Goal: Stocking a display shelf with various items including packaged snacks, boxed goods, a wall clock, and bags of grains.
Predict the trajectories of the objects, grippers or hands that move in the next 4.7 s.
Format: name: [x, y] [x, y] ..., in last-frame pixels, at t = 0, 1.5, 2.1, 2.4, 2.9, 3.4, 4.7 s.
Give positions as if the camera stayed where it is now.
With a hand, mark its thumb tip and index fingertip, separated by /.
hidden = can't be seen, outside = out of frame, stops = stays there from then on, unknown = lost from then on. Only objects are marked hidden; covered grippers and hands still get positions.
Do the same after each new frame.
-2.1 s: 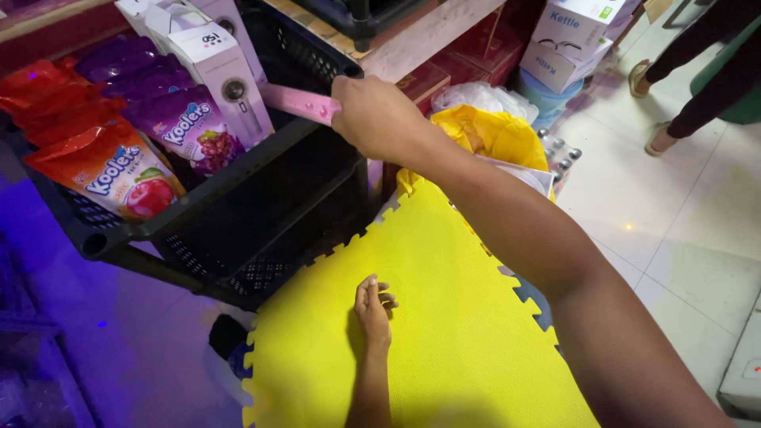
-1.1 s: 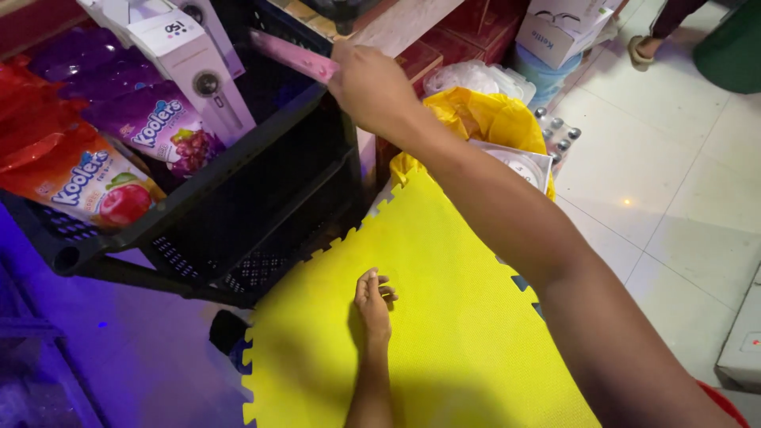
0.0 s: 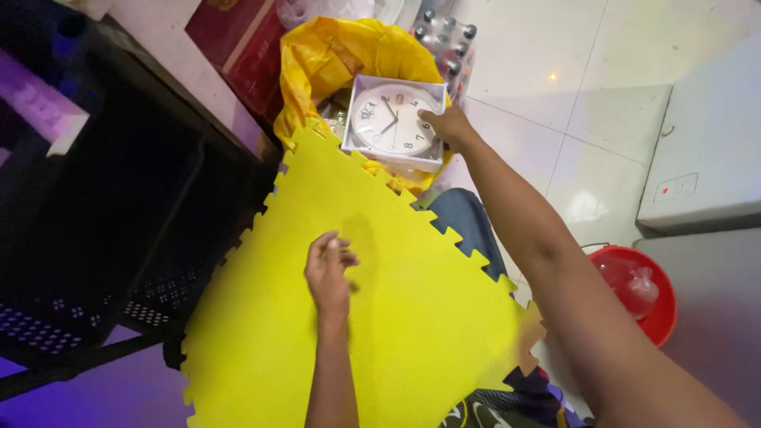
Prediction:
boxed white wall clock: [395, 119] outside outside outside [62, 66] hidden hidden
small clear bag of green beans: hidden hidden hidden hidden hidden [362, 117] [308, 224]
left hand: [331, 242]/[334, 233] [298, 264]/[313, 250] [298, 266]/[314, 253] [302, 265]/[316, 254] [311, 255]/[323, 249] [297, 269]/[305, 263] [276, 266]/[284, 246]
right hand: [419, 113]/[432, 105] outside outside outside [289, 145]/[288, 123] [337, 149]/[341, 138] [308, 210]/[308, 210]

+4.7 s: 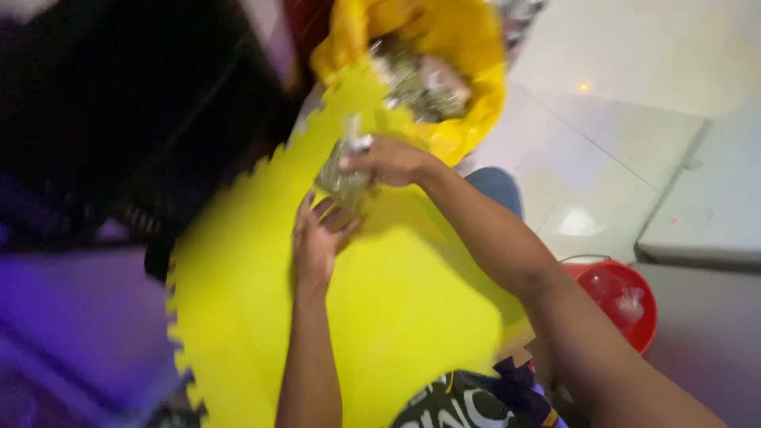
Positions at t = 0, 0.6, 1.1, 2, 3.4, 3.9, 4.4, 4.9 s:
small clear bag of green beans: [342, 176] [337, 229] [319, 230] [301, 236] [299, 238] [297, 238] [304, 239] [306, 238]
left hand: [307, 210]/[314, 192] [339, 233]/[338, 227] [312, 219]/[309, 223] [284, 244]/[296, 226] [277, 234]/[284, 234] [304, 229]/[290, 227] [283, 233]/[289, 232] [286, 232]/[288, 233]
right hand: [348, 163]/[345, 162] [316, 195]/[331, 195] [301, 196]/[317, 203] [294, 232]/[289, 194] [293, 235]/[309, 231] [303, 209]/[312, 217] [296, 217]/[303, 222] [288, 221]/[296, 224]

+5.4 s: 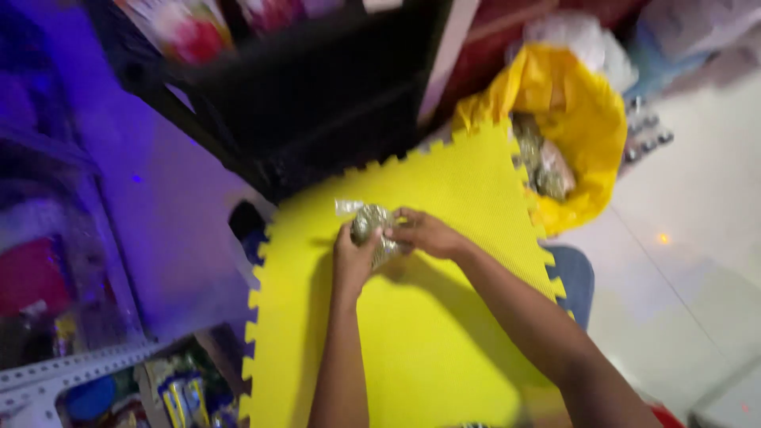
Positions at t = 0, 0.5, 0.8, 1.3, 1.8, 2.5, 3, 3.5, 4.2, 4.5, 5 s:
small clear bag of green beans: [375, 232] [278, 124] hidden hidden hidden hidden hidden [231, 110] stops
small clear bag of green beans: hidden hidden hidden hidden hidden hidden [518, 175] [512, 184] [415, 248] [403, 235] [400, 225]
left hand: [378, 229]/[365, 223] [287, 122]/[256, 116] [262, 87]/[234, 80] [285, 112]/[272, 101] [267, 102]/[258, 94] [344, 159]/[334, 148] [414, 231]/[419, 228] [415, 227]/[420, 227] [413, 226]/[407, 229] [390, 221]/[392, 226] [410, 235]/[405, 224]
right hand: [386, 233]/[388, 227] [295, 122]/[295, 118] [280, 93]/[277, 96] [253, 119]/[253, 119] [265, 106]/[266, 102] [401, 212]/[399, 208] [554, 168]/[555, 162] [516, 177]/[524, 177] [419, 216]/[416, 228] [399, 221]/[404, 224] [414, 203]/[414, 218]

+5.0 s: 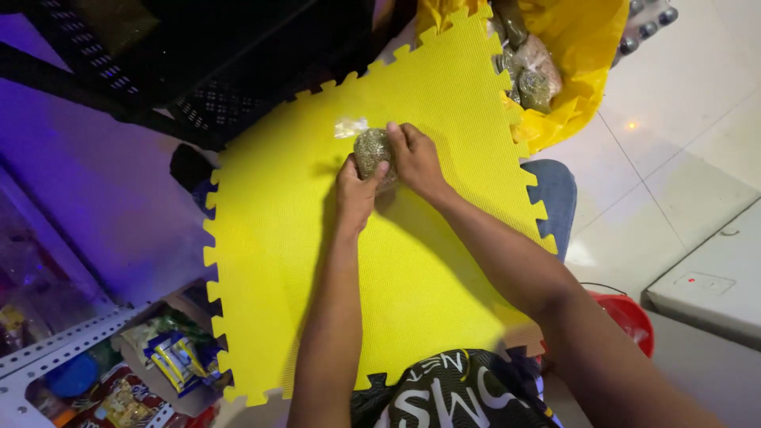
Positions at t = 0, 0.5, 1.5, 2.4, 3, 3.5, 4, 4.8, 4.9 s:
small clear bag of green beans: [375, 155] [371, 167] [371, 176] [381, 168] [405, 182] [388, 163] [375, 159] [281, 120] [243, 95]
left hand: [387, 165]/[380, 152] [370, 154]/[372, 147] [348, 152]/[364, 146] [393, 174]/[377, 144] [411, 190]/[406, 182] [396, 170]/[391, 157] [387, 164]/[379, 151] [273, 119]/[269, 102] [238, 97]/[232, 81]
right hand: [388, 126]/[390, 144] [381, 134]/[388, 146] [368, 145]/[388, 157] [372, 136]/[384, 146] [377, 140]/[389, 148] [385, 117]/[392, 130] [378, 125]/[381, 139] [281, 101]/[279, 91] [239, 78]/[236, 67]

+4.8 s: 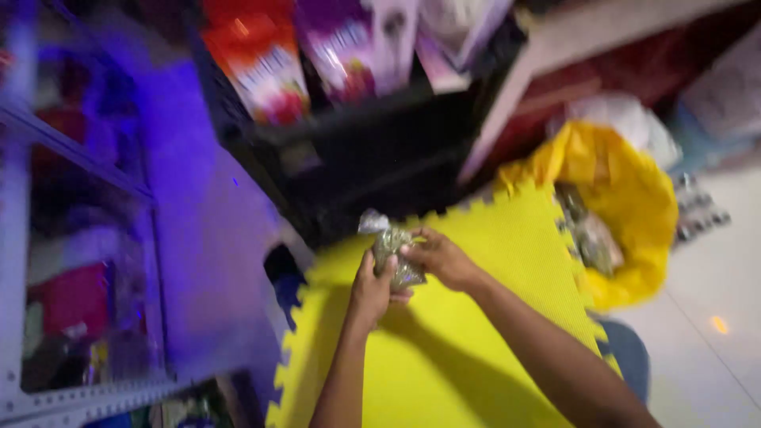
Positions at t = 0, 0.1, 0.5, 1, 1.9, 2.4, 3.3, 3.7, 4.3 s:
small clear bag of green beans: [397, 257] [375, 236] [311, 169] [303, 169] [291, 169] stops
small clear bag of green beans: hidden hidden hidden hidden hidden [597, 253] [587, 231] [549, 249] [504, 312]
yellow foam puzzle mat: [440, 333] [440, 333] [440, 333] [440, 333] [440, 333] [440, 333] [440, 333] [440, 333] [466, 382]
left hand: [394, 256]/[390, 243] [373, 237]/[368, 225] [320, 180]/[298, 167] [320, 156]/[333, 160] [395, 216]/[390, 206] [486, 299]/[486, 290] [481, 296]/[477, 284] [530, 306]/[501, 256] [517, 317]/[502, 303]
right hand: [405, 245]/[401, 237] [382, 226]/[377, 218] [324, 152]/[325, 147] [302, 155]/[303, 150] [411, 225]/[404, 218] [559, 249]/[558, 246] [590, 239]/[596, 235] [545, 260]/[549, 250] [616, 293]/[633, 283]

